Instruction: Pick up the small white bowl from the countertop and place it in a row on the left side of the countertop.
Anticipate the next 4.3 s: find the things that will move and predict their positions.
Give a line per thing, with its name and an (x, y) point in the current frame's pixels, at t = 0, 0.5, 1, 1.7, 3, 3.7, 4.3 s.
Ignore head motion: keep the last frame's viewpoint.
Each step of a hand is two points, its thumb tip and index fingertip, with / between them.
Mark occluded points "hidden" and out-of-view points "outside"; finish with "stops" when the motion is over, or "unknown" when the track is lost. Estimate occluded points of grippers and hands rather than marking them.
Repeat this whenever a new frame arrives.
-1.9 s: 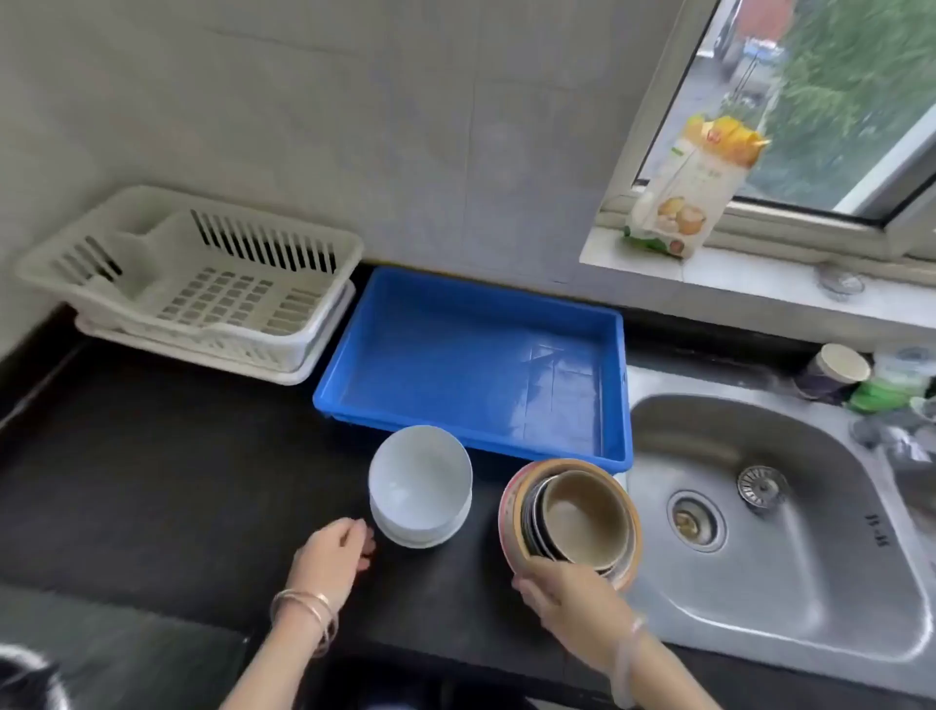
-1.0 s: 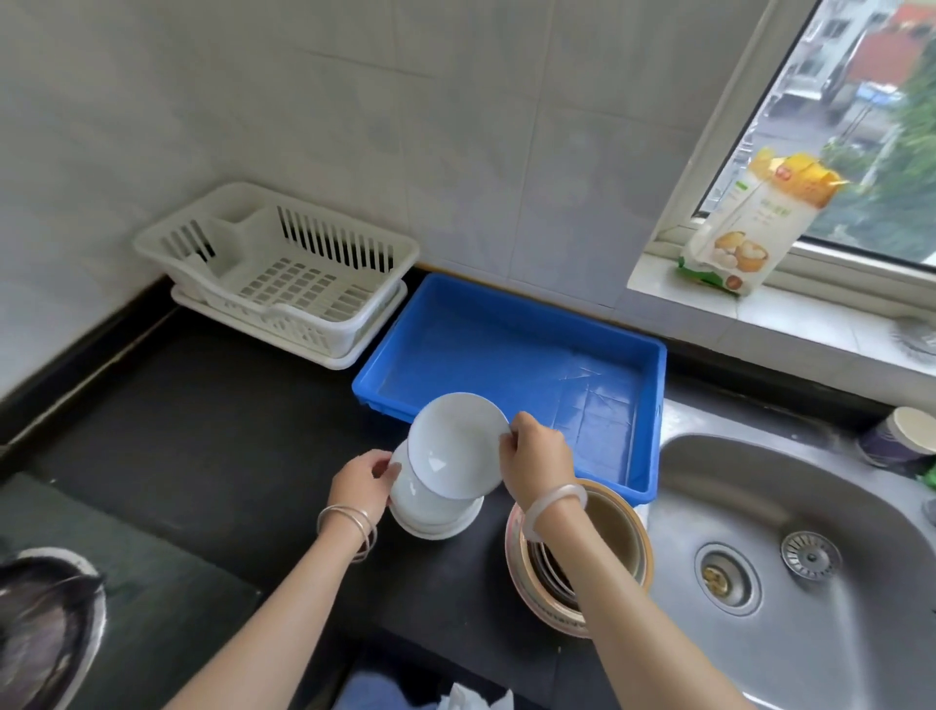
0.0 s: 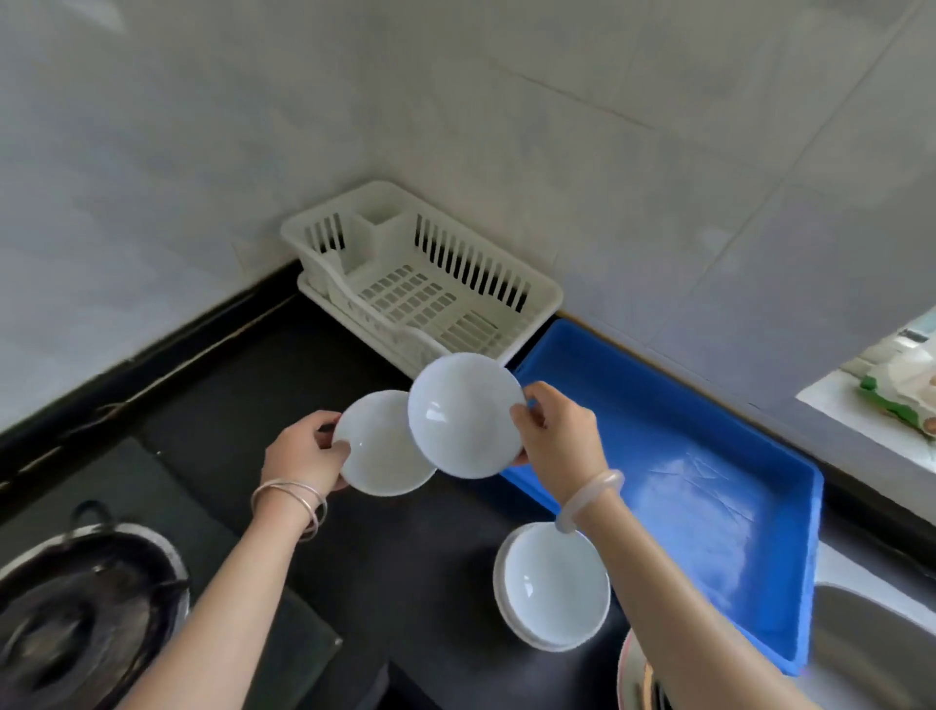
small white bowl: (468, 414) (338, 361) (310, 338) (297, 334) (271, 315) stops
small white bowl: (383, 442) (253, 392) (225, 372) (218, 367) (205, 359) stops
small white bowl: (557, 584) (557, 584) (557, 584) (557, 584) (557, 584) (545, 577) (580, 556)
left hand: (343, 440)/(348, 416) (223, 415)/(210, 397) (208, 397)/(186, 386) (206, 391)/(195, 387) (302, 407)/(309, 404) (512, 566)/(524, 537) (511, 558)/(505, 543)
right hand: (523, 408)/(513, 418) (373, 356)/(368, 354) (342, 343)/(337, 337) (320, 348)/(331, 331) (358, 354)/(344, 356) (596, 568)/(594, 563) (637, 563)/(637, 567)

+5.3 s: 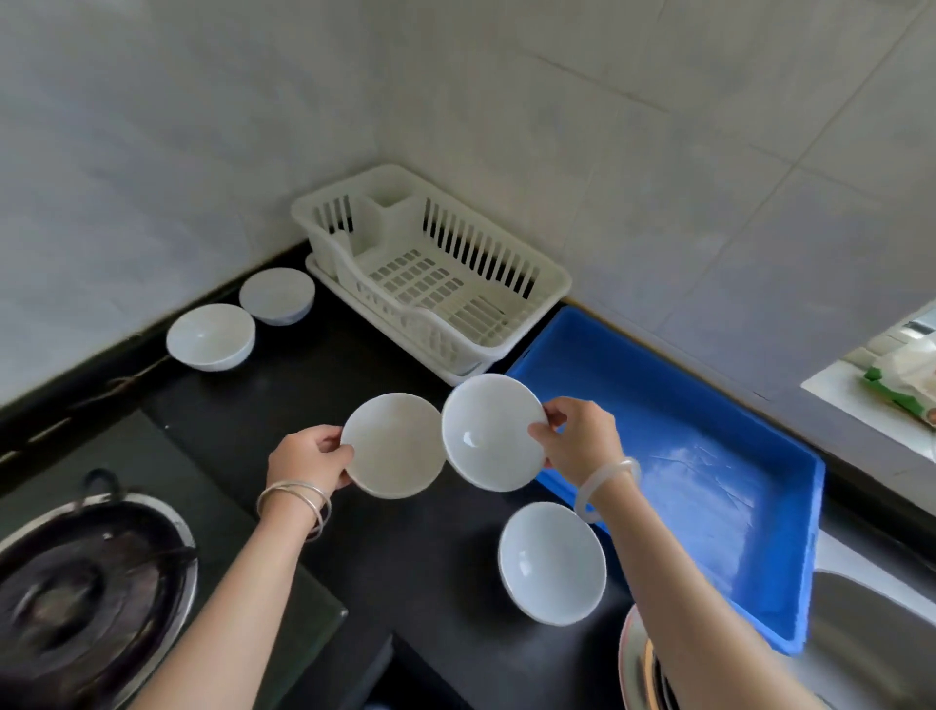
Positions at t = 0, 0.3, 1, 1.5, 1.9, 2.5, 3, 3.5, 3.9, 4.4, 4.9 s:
small white bowl: (494, 432) (398, 390) (346, 359) (336, 348) (323, 333) stops
small white bowl: (393, 445) (309, 428) (267, 397) (263, 390) stops
small white bowl: (553, 562) (553, 562) (553, 562) (553, 562) (553, 562) (553, 562) (553, 562) (553, 563) (555, 561) (598, 531) (506, 465)
larger white bowl: hidden hidden hidden hidden hidden hidden hidden hidden hidden (556, 579) (417, 486)
left hand: (345, 449)/(347, 428) (265, 445)/(269, 429) (238, 423)/(233, 413) (241, 414)/(232, 411) (241, 412)/(231, 409) (264, 428)/(258, 419) (447, 498)/(449, 483) (504, 556)/(504, 522) (504, 558)/(504, 530) (507, 559)/(505, 525) (377, 504)/(367, 476)
right hand: (536, 423)/(531, 423) (438, 385)/(435, 387) (381, 366)/(377, 367) (365, 366)/(376, 351) (351, 350)/(361, 336) (367, 358)/(365, 353) (539, 470)/(526, 473) (595, 557)/(608, 553) (608, 541)/(613, 542) (645, 527)/(642, 531) (550, 464)/(552, 466)

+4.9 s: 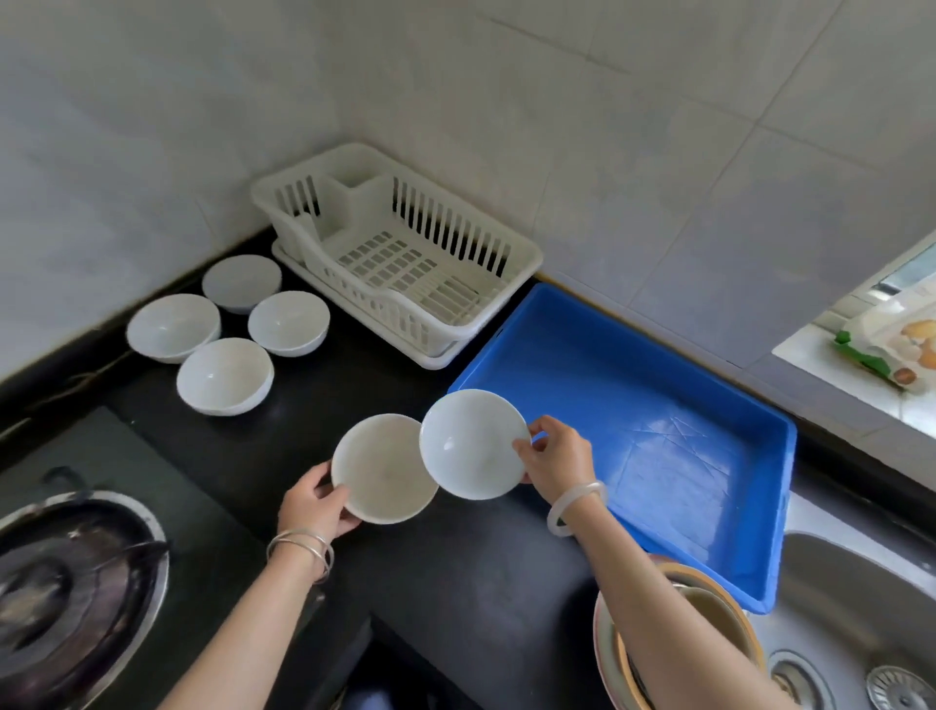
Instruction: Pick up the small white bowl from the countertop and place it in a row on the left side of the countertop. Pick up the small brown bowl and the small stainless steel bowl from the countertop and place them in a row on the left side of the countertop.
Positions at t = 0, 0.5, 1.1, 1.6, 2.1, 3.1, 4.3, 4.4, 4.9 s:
small white bowl: (474, 444) (377, 384) (366, 378) (357, 371) (351, 365) stops
larger white bowl: (385, 468) (277, 439) (281, 435) (282, 432) stops
small brown bowl: (716, 654) (716, 654) (716, 654) (716, 654) (716, 654) (716, 654) (789, 661) (795, 654) (737, 568)
small brown bowl: hidden hidden hidden hidden hidden hidden (699, 673) (700, 667) (624, 559)
left hand: (349, 489)/(339, 462) (242, 477)/(230, 452) (252, 473)/(237, 453) (255, 462)/(242, 451) (253, 460)/(242, 451) (593, 557)/(600, 546) (670, 605)/(672, 612) (667, 598)/(671, 610) (582, 529)/(582, 533)
right hand: (520, 440)/(523, 442) (421, 387)/(416, 381) (403, 384)/(408, 375) (391, 382)/(396, 375) (385, 381)/(390, 373) (679, 547)/(667, 545) (818, 667)/(817, 665) (826, 667)/(817, 653) (768, 575)/(769, 564)

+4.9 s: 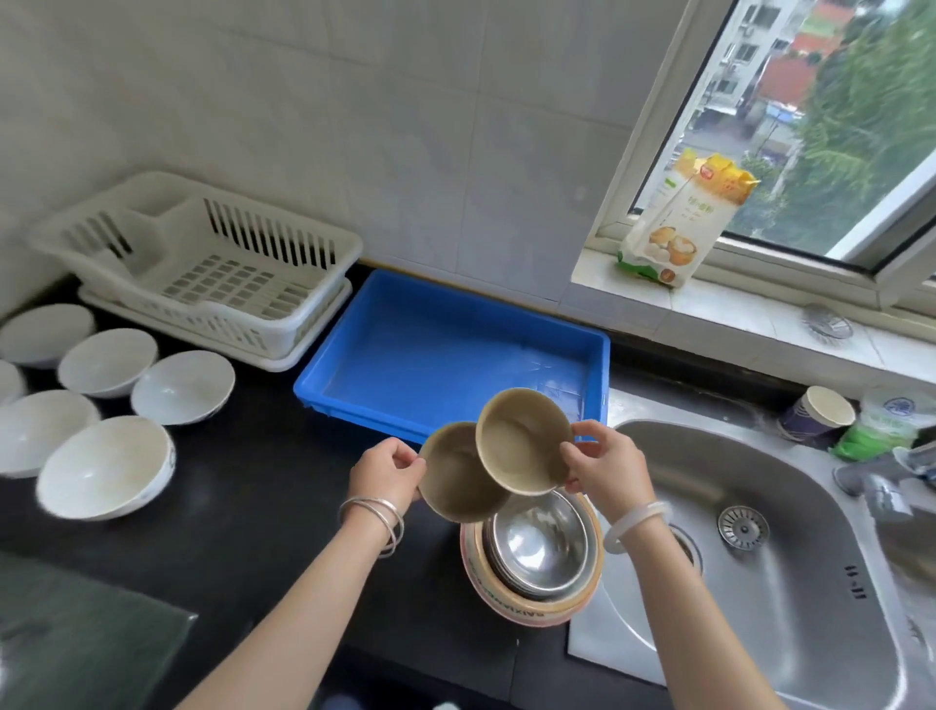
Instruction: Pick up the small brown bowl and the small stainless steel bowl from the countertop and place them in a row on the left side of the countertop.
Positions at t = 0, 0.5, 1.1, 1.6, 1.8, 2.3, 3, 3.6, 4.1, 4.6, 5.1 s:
small brown bowl: (524, 441) (335, 433) (258, 428) (249, 426) stops
small brown bowl: (459, 473) (260, 497) (206, 510) (209, 510) (212, 510) (197, 507) stops
small stainless steel bowl: (540, 542) (540, 542) (540, 542) (540, 542) (540, 542) (540, 542) (540, 542) (554, 532) (581, 517) (541, 468) (378, 452)
stainless steel bowl: hidden hidden hidden hidden hidden hidden hidden hidden (531, 561) (468, 493) (319, 520)
left hand: (420, 460)/(419, 463) (210, 515)/(204, 519) (154, 537)/(148, 539) (153, 535)/(151, 528) (153, 531)/(153, 523) (165, 521)/(173, 507) (499, 520)/(502, 499) (488, 504)/(495, 490) (502, 511)/(505, 514) (428, 487)/(429, 484) (266, 538)/(264, 522)
right hand: (565, 445)/(561, 435) (377, 427)/(371, 424) (299, 427)/(302, 416) (285, 427)/(292, 416) (284, 429)/(292, 419) (345, 429)/(331, 434) (595, 529)/(590, 531) (593, 524)/(603, 533) (621, 522)/(624, 526) (579, 471)/(577, 468) (423, 447)/(421, 446)

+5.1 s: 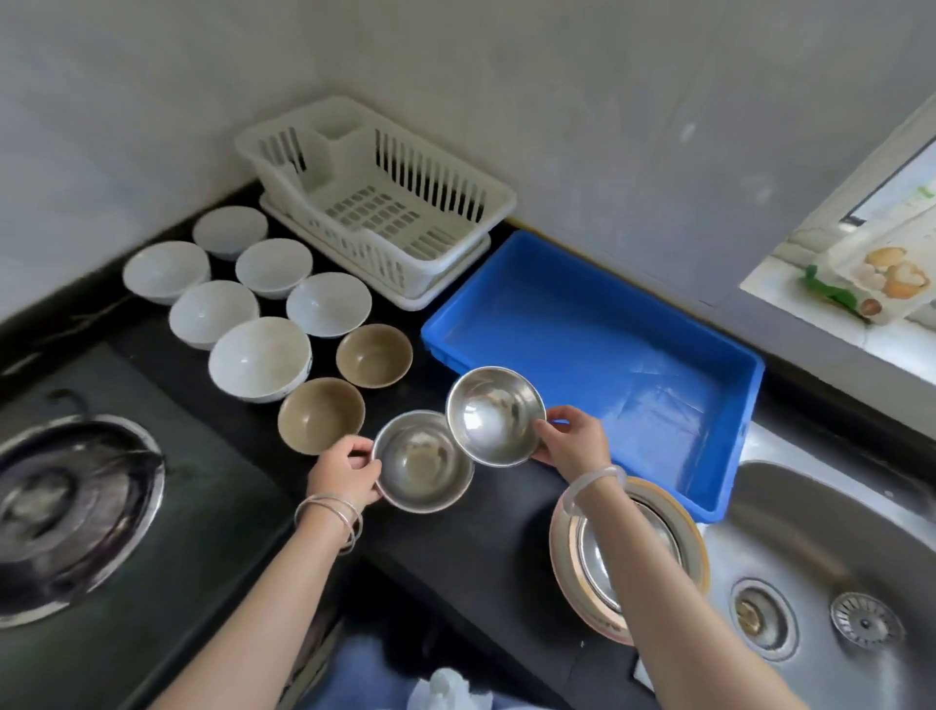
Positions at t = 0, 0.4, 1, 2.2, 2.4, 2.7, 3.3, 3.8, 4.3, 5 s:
small stainless steel bowl: (496, 416) (450, 404) (430, 403) stops
stainless steel bowl: (423, 461) (396, 473) (383, 479) (372, 478) stops
small stainless steel bowl: (614, 556) (614, 556) (614, 556) (614, 556) (614, 556) (614, 556) (644, 556) (656, 554) (698, 564) (725, 523)
larger stainless steel bowl: hidden hidden hidden hidden hidden hidden hidden (595, 575) (622, 552) (636, 496)
left hand: (376, 463)/(378, 448) (354, 476)/(355, 463) (340, 479)/(342, 469) (545, 473)/(546, 458) (593, 509)/(596, 489) (591, 518)/(596, 498) (602, 525)/(595, 494) (593, 514)/(597, 494) (603, 490)/(608, 472) (605, 439)/(602, 448)
right hand: (536, 424)/(535, 422) (486, 415)/(486, 412) (467, 409)/(470, 407) (657, 513)/(649, 509) (696, 570)/(707, 567) (666, 574)/(695, 573) (696, 578)/(709, 576) (709, 573)/(711, 577) (746, 592)/(753, 597) (764, 542)/(769, 543)

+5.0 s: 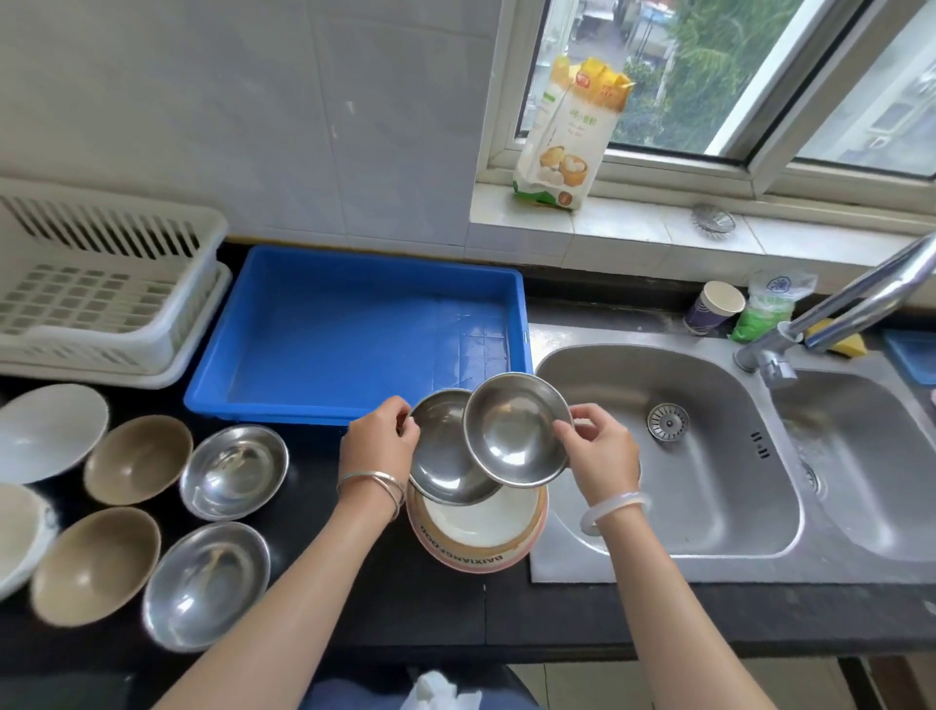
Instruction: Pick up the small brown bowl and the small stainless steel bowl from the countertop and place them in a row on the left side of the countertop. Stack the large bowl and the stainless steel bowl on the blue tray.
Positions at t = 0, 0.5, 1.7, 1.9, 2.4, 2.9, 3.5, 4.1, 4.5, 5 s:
small stainless steel bowl: (518, 429) (380, 424) (333, 470) stops
larger stainless steel bowl: (449, 448) (334, 538) (330, 583) (328, 582) (330, 571) stops
large orange-rimmed bowl: (480, 509) (480, 509) (480, 509) (480, 509) (480, 509) (472, 488) (465, 491) (593, 517) (601, 551) (601, 552)
left hand: (406, 413)/(408, 421) (274, 507)/(277, 496) (274, 552)/(296, 528) (275, 545)/(296, 520) (373, 476)/(374, 463) (420, 478)/(421, 479) (407, 454)/(412, 458) (533, 472)/(532, 480) (545, 506)/(541, 509) (546, 515)/(546, 509)
right hand: (555, 424)/(556, 424) (417, 412)/(413, 407) (382, 451)/(373, 455) (371, 445)/(369, 453) (493, 421)/(484, 408) (526, 470)/(523, 478) (526, 491)/(525, 508) (664, 531)/(654, 538) (657, 556)/(659, 553) (654, 557)/(652, 558)

